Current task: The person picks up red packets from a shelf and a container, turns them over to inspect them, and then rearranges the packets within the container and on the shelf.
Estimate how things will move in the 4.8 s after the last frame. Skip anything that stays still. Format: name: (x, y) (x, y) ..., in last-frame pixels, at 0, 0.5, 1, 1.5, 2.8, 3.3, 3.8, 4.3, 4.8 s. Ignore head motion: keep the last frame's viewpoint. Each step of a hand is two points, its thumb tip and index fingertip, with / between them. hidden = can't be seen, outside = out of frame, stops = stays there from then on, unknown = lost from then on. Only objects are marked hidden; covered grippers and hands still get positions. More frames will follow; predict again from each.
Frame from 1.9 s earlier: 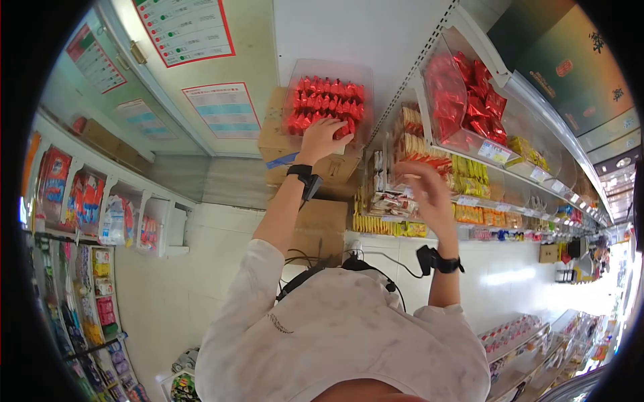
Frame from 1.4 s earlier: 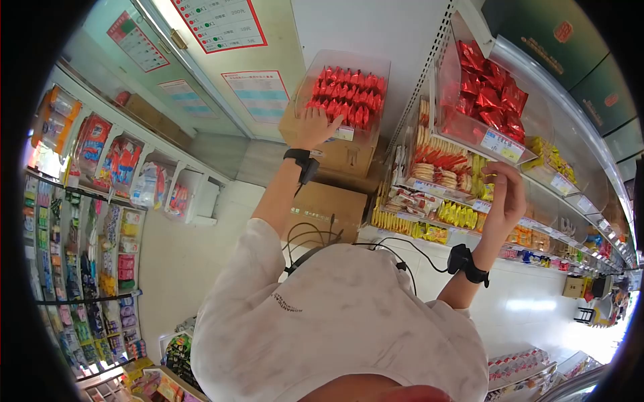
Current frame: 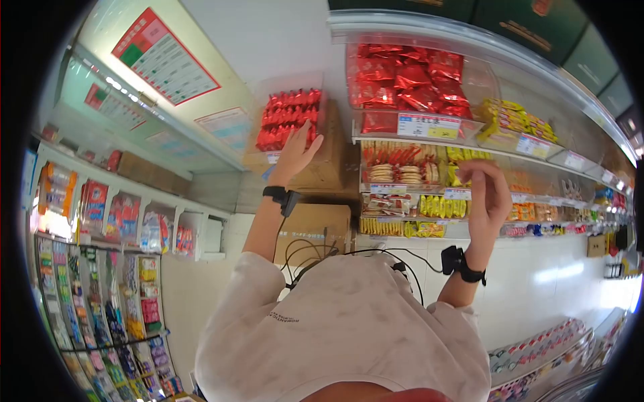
red foil snack packet: hidden (445, 93) (447, 85) (461, 83) (309, 127) hidden hidden hidden hidden
left hand: (321, 139)/(304, 119) (322, 148)/(316, 143) (316, 152)/(310, 148) (316, 153)/(309, 144) (315, 158)/(308, 144) (318, 156)/(306, 135) (327, 151)/(323, 135) (307, 142)/(310, 108) (305, 140)/(301, 113)
right hand: (476, 173)/(470, 167) (441, 101)/(449, 88) (434, 97)/(443, 82) (475, 85)/(477, 73) (305, 122)/(306, 120) (303, 128)/(304, 126) (331, 178)/(329, 175) (336, 186)/(333, 184) (302, 162)/(299, 156)

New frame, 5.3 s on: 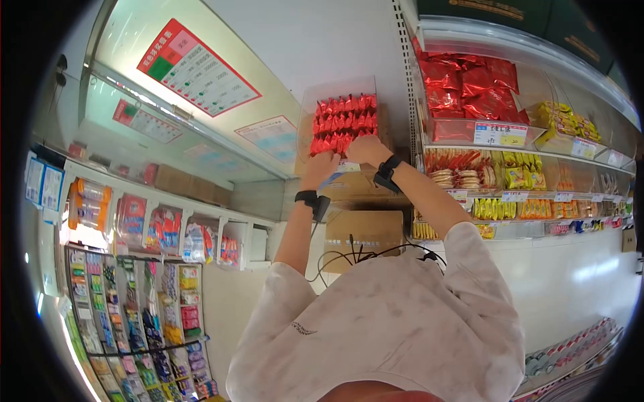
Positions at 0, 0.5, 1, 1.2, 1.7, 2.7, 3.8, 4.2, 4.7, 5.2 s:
red foil snack packet: hidden hidden hidden hidden hidden (500, 102) (357, 165) (340, 191) (304, 208) (308, 223)
red foil snack packet: hidden hidden hidden hidden hidden hidden hidden (487, 97) (496, 87) (309, 218)
left hand: (336, 155)/(331, 159) (338, 159)/(336, 159) (341, 154)/(338, 156) (341, 154)/(334, 158) (342, 153)/(334, 160) (329, 156)/(328, 155) (366, 175)/(356, 154) (342, 200)/(332, 182) (299, 209)/(303, 192) (306, 218)/(317, 203)
right hand: (346, 153)/(355, 155) (347, 151)/(355, 153) (345, 152)/(351, 155) (345, 153)/(354, 157) (344, 153)/(357, 155) (490, 110)/(497, 85) (453, 181)/(447, 152) (488, 106)/(497, 88) (492, 93)/(502, 69) (315, 235)/(306, 204)

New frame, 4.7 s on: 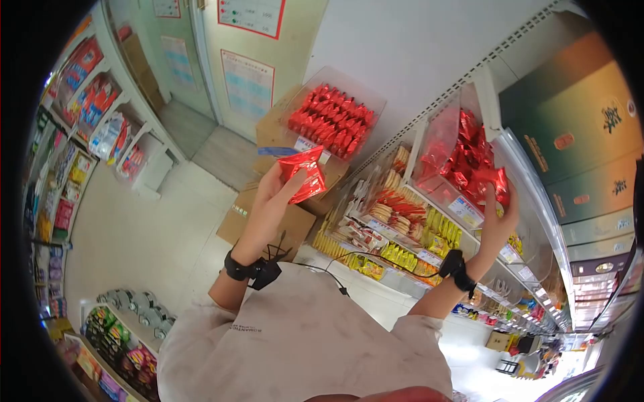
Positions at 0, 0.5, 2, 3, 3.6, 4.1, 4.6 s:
red foil snack packet: (303, 173) (290, 189) (282, 155) (310, 192) (266, 177) (287, 159) (304, 118)
red foil snack packet: (492, 186) (300, 185) hidden hidden hidden hidden hidden
red foil snack packet: hidden hidden (488, 189) (316, 188) hidden hidden hidden
left hand: (302, 172)/(308, 157) (296, 184)/(306, 175) (280, 140)/(287, 136) (295, 172)/(304, 172) (269, 172)/(268, 164) (281, 159)/(283, 152) (295, 136)/(289, 118)
right hand: (488, 188)/(503, 179) (300, 205)/(313, 172) (478, 192)/(499, 184) (333, 183)/(338, 163) (270, 192)/(279, 175) (279, 173)/(297, 149) (302, 133)/(316, 108)

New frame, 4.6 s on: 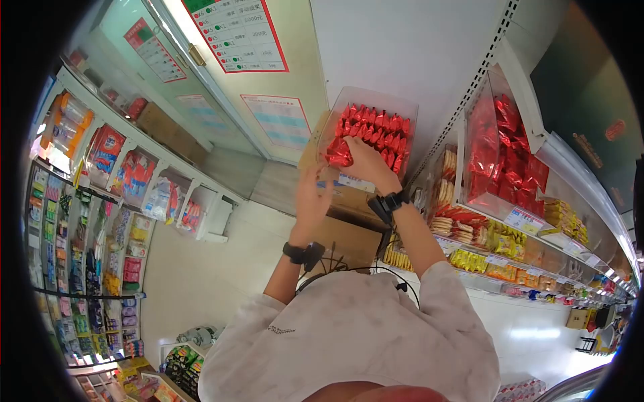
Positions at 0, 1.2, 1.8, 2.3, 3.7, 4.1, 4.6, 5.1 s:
red foil snack packet: hidden hidden (363, 165) (359, 167) (418, 222) (414, 225) (411, 232) (411, 234)
left hand: (332, 179)/(321, 161) (346, 181)/(338, 168) (358, 183)/(349, 165) (355, 189)/(345, 172) (377, 147)/(376, 140) (380, 159)/(374, 149) (369, 162)/(368, 154) (369, 160)/(369, 153)
right hand: (340, 169)/(347, 138) (352, 164)/(352, 159) (366, 172)/(372, 159) (363, 174)/(364, 160) (420, 228)/(426, 217) (416, 231)/(424, 220) (414, 238)/(421, 227) (414, 240)/(421, 229)

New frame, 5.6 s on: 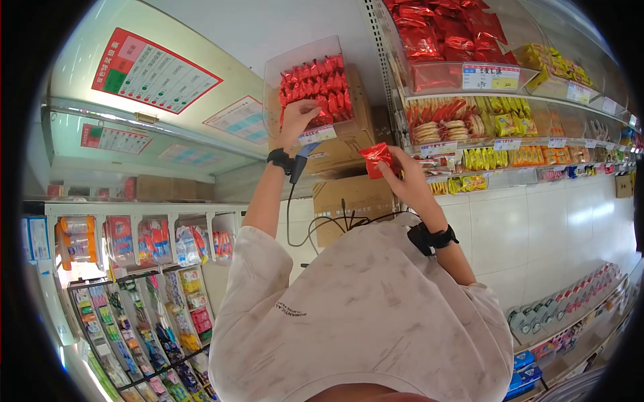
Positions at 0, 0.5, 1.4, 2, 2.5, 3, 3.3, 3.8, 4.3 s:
red foil snack packet: (376, 160) (379, 161) (370, 173) (333, 189) (299, 209) (297, 180) (303, 169) (327, 162) (351, 155)
red foil snack packet: hidden hidden hidden hidden hidden (468, 32) (494, 11) (426, 123) (401, 141)
left hand: (318, 110)/(317, 104) (323, 109)/(318, 111) (325, 119)/(323, 127) (334, 193)/(343, 188) (298, 212)/(307, 191) (272, 178)/(296, 154) (271, 170)/(302, 144) (318, 148)/(338, 133) (329, 147)/(352, 130)
right hand: (382, 165)/(385, 149) (383, 165)/(386, 150) (373, 177)/(373, 162) (342, 194)/(342, 179) (354, 190)/(354, 165) (460, 37)/(463, 30) (485, 16)/(493, 3) (434, 134)/(450, 110) (402, 161)/(420, 122)

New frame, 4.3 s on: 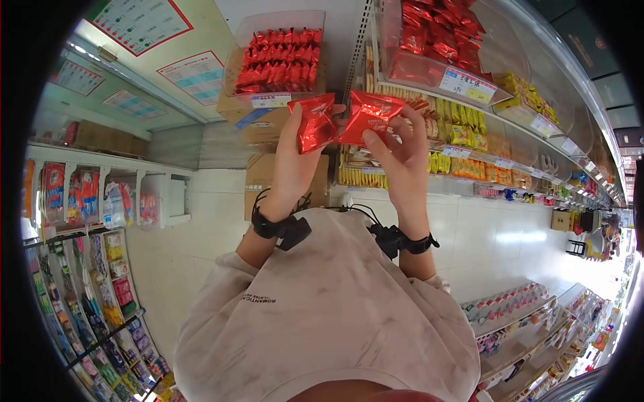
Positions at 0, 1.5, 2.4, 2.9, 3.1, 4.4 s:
red foil snack packet: (314, 122) (298, 130) (250, 155) (239, 148) (264, 74) (265, 86)
red foil snack packet: (370, 118) (423, 30) hidden hidden hidden hidden
left hand: (295, 108)/(320, 98) (274, 118)/(296, 104) (245, 149)/(253, 132) (228, 151)/(239, 139) (227, 133)/(240, 124) (274, 104)/(265, 88)
right hand: (367, 137)/(393, 105) (422, 31)/(422, 19) (338, 117)/(356, 79) (244, 156)/(249, 133) (262, 88)/(271, 58) (270, 89)/(272, 87)

